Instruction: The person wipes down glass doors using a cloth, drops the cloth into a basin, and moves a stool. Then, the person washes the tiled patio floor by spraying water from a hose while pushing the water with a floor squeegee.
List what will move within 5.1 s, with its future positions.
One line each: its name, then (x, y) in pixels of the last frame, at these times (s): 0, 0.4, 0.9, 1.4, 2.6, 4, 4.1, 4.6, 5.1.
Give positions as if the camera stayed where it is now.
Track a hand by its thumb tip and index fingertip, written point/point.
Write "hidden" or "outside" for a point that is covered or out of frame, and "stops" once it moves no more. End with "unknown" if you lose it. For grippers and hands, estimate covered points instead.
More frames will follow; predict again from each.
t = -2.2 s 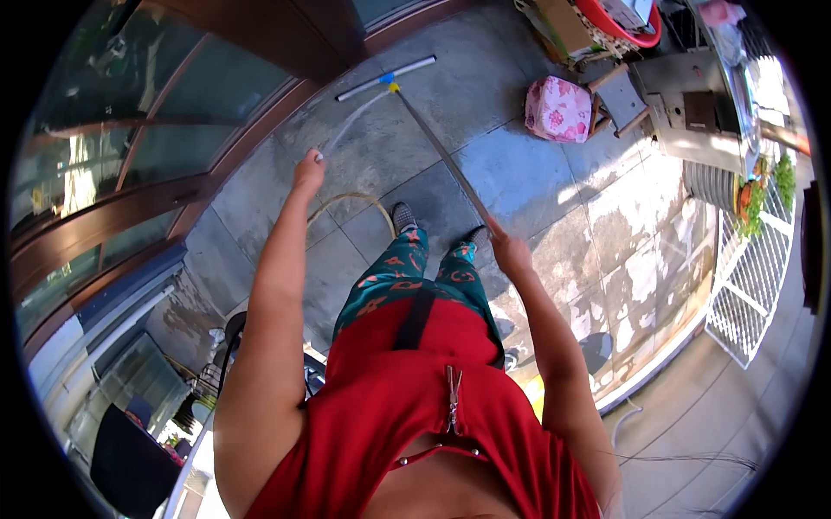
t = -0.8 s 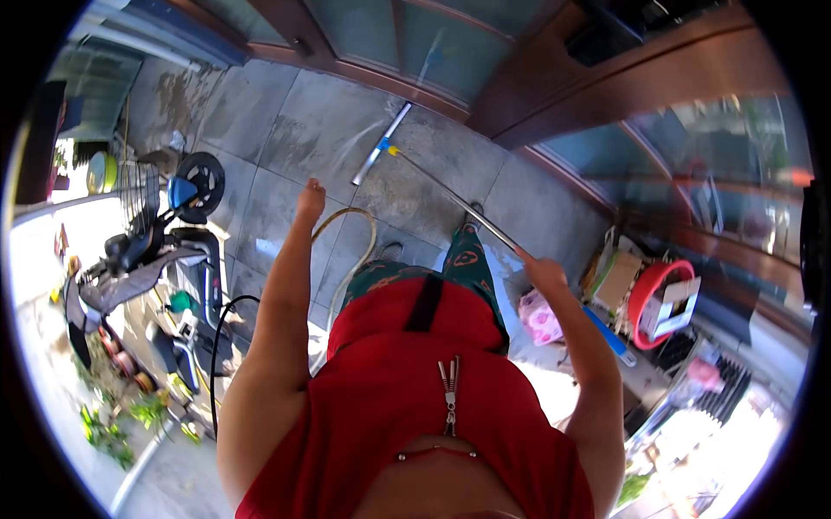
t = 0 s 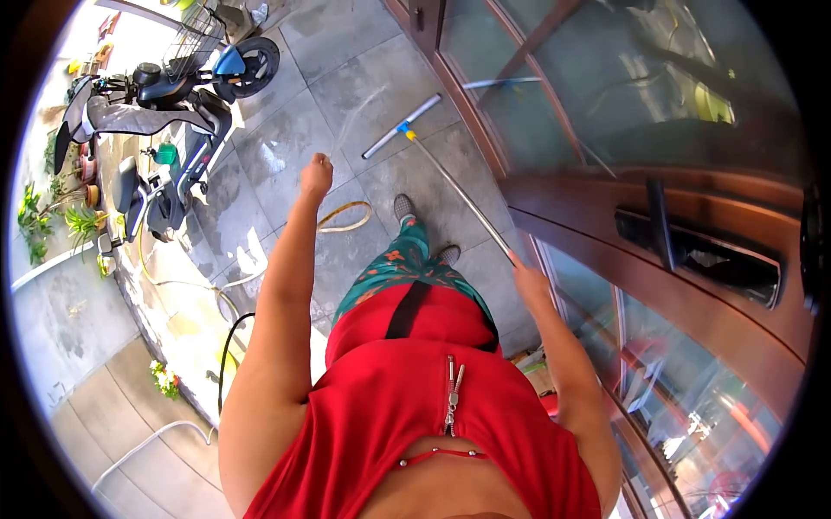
long-handled floor squeegee: (453, 183) (408, 127) (366, 93) (388, 101) (358, 25) (270, 110) (297, 110) (245, 148) (290, 120)
long yellowish garden hose: (364, 208) (343, 186) (289, 204) (273, 189) (197, 131) (242, 200) (240, 208) (233, 220) (222, 250)
left hand: (325, 157)/(324, 158) (295, 142)/(295, 144) (278, 149)/(276, 151) (260, 134)/(261, 136) (277, 43)/(277, 45) (256, 234)/(260, 238) (262, 242)/(266, 246) (249, 240)/(251, 242) (241, 227)/(244, 228)
right hand: (515, 271)/(513, 254) (475, 200)/(470, 181) (439, 143)/(430, 126) (470, 170)/(466, 152) (421, 61)/(416, 48) (336, 74)/(323, 73) (367, 66)/(351, 67) (281, 125)/(272, 122) (377, 70)/(359, 69)

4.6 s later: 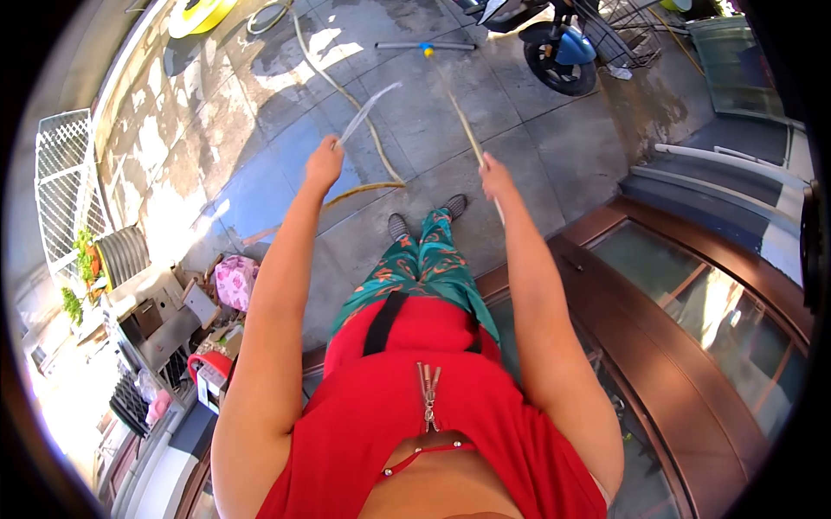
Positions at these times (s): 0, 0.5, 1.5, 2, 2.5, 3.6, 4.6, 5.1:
long-handled floor squeegee: (458, 112) (483, 190) (518, 91) (478, 30) (481, 114) (389, 155) (514, 131) (499, 174)
long yellowish garden hose: (364, 115) (322, 105) (360, 62) (380, 101) (352, 136) (317, 209) (450, 122) (393, 170)
left hand: (338, 148)/(336, 144) (354, 140)/(353, 135) (387, 106)/(381, 103) (344, 151)/(340, 151) (311, 192)/(312, 192) (310, 244)/(309, 242) (445, 207)/(441, 209) (415, 273)/(412, 274)
right hand: (480, 170)/(485, 151) (512, 307)/(519, 287) (593, 180)/(588, 156) (555, 83)/(543, 66) (611, 166)/(592, 144) (506, 167)/(485, 153) (627, 94)/(607, 91) (596, 125)/(574, 125)

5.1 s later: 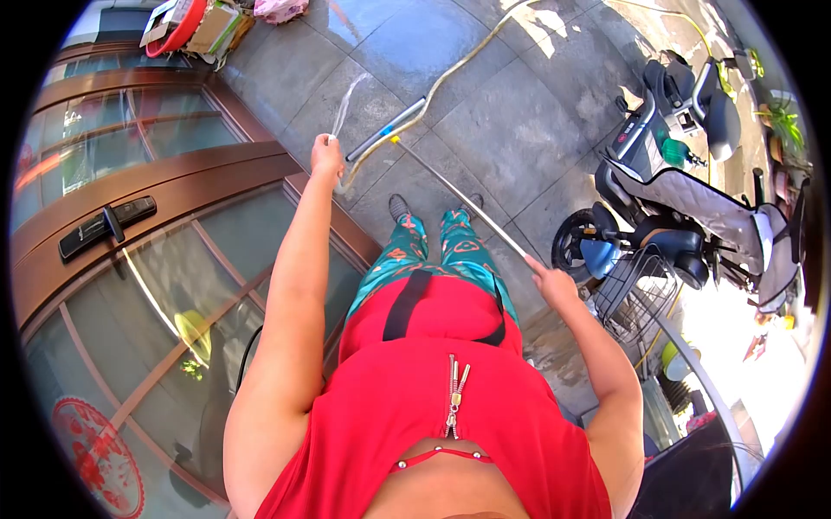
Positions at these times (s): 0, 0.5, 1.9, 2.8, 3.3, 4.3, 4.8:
long-handled floor squeegee: (457, 193) (432, 181) (394, 37) outside outside outside outside
long yellowish garden hose: (432, 91) (458, 80) outside outside outside outside outside
left hand: (336, 139)/(334, 137) (354, 102)/(350, 99) (268, 33)/(271, 33) outside outside outside outside
right hand: (535, 280)/(528, 257) (503, 253)/(497, 232) (460, 117)/(457, 99) outside outside outside outside

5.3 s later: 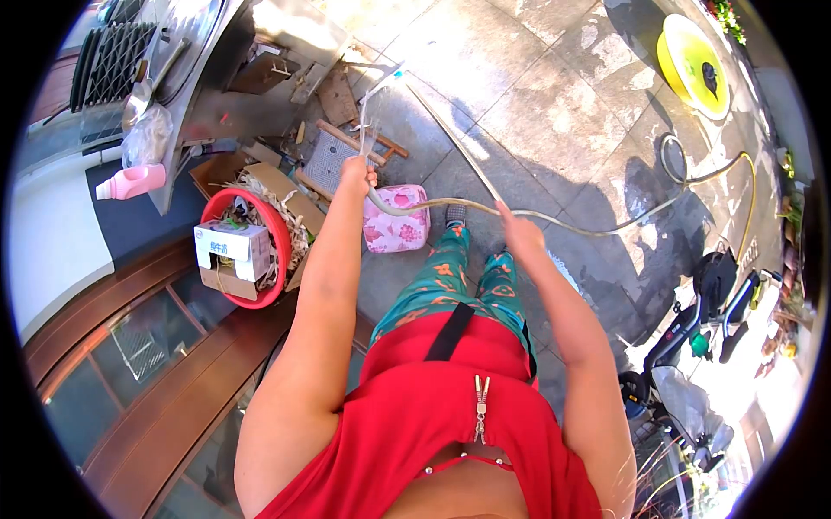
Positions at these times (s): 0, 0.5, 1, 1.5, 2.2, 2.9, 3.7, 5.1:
long-handled floor squeegee: (447, 132) (461, 133) (541, 213) (592, 259) (617, 348) (658, 347) (641, 387) (703, 337)
long yellowish garden hose: (578, 231) (582, 226) (602, 239) (616, 262) (627, 298) (664, 327) (679, 328) (713, 298)
left hand: (363, 159)/(366, 159) (384, 154)/(385, 154) (454, 144)/(454, 144) (561, 190)/(554, 186) (634, 271)/(630, 269) (687, 299)/(683, 296) (697, 328)/(696, 321) (729, 270)/(727, 270)
right hand: (508, 228)/(500, 203) (509, 237)/(507, 213) (547, 335)/(554, 314) (545, 362)/(560, 346) (552, 419)/(567, 409) (612, 373)/(622, 369) (593, 425)/(600, 422) (672, 380)/(677, 373)

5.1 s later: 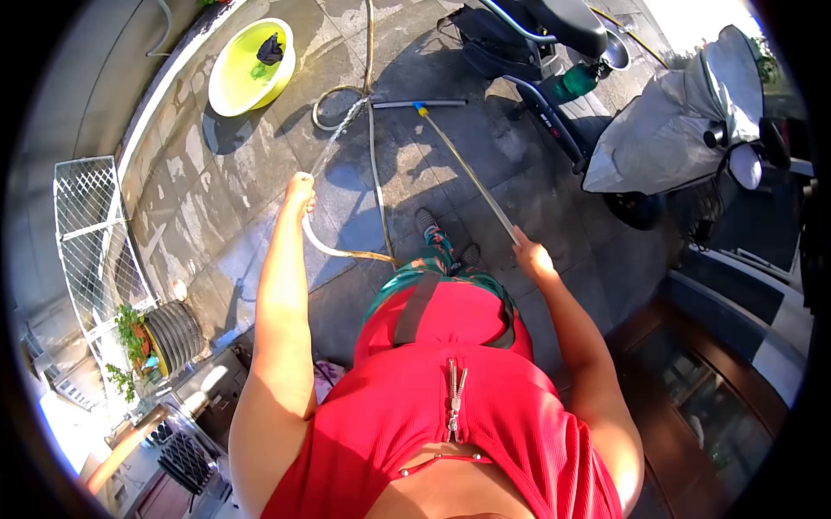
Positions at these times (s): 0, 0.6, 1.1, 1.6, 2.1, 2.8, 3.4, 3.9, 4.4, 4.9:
long-handled floor squeegee: (466, 166) (406, 103) (410, 119) (404, 102) (368, 98) (318, 201) (255, 227) (193, 244) (183, 226) (161, 270)
long yellowish garden hose: (375, 175) (346, 168) (342, 181) (331, 191) (332, 195) (311, 202) (270, 197) (247, 297) (208, 313) (198, 316)
left hand: (312, 177)/(312, 180) (294, 193)/(296, 194) (284, 217)/(285, 218) (282, 232)/(283, 232) (289, 275)/(289, 275) (276, 308)/(277, 307) (244, 328)/(247, 330) (213, 326)/(216, 329) (183, 317)/(186, 320) (177, 330)/(180, 331)
right hand: (514, 247)/(516, 226) (459, 161)/(457, 140) (487, 174)/(486, 155) (525, 153)/(508, 125) (512, 128)/(486, 103) (399, 178)/(384, 171) (292, 180)/(286, 179) (211, 221)/(210, 218) (186, 185)/(188, 184) (169, 251)/(168, 249)

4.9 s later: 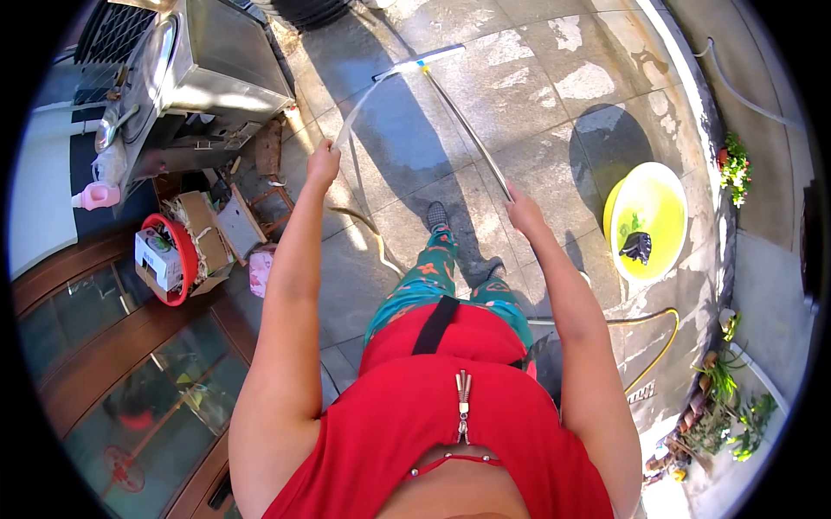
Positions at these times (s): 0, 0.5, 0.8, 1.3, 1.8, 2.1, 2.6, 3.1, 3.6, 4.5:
long-handled floor squeegee: (466, 126) (427, 145) (373, 82) (412, 63) (308, 33) (324, 19) (314, 14) (400, 19) (415, 36) (437, 41)
long yellowish garden hose: (380, 247) (351, 225) (345, 192) (332, 154) (305, 127) (294, 102) (297, 99) (308, 96) (317, 87) (315, 85)
left hand: (336, 152)/(333, 147) (301, 148)/(300, 148) (293, 131)/(292, 134) (285, 111)/(285, 113) (270, 84)/(269, 88) (265, 69)/(267, 73) (270, 64)/(271, 68) (295, 53)/(294, 56) (300, 42)/(301, 45) (298, 39)/(299, 43)
right hand: (505, 203)/(508, 180) (502, 227)/(498, 203) (435, 133)/(428, 116) (528, 93)/(507, 83) (367, 33)/(349, 31) (400, 20)/(381, 17) (368, 19)/(354, 16) (486, 51)/(475, 37) (496, 85)/(490, 70) (506, 114)/(506, 101)

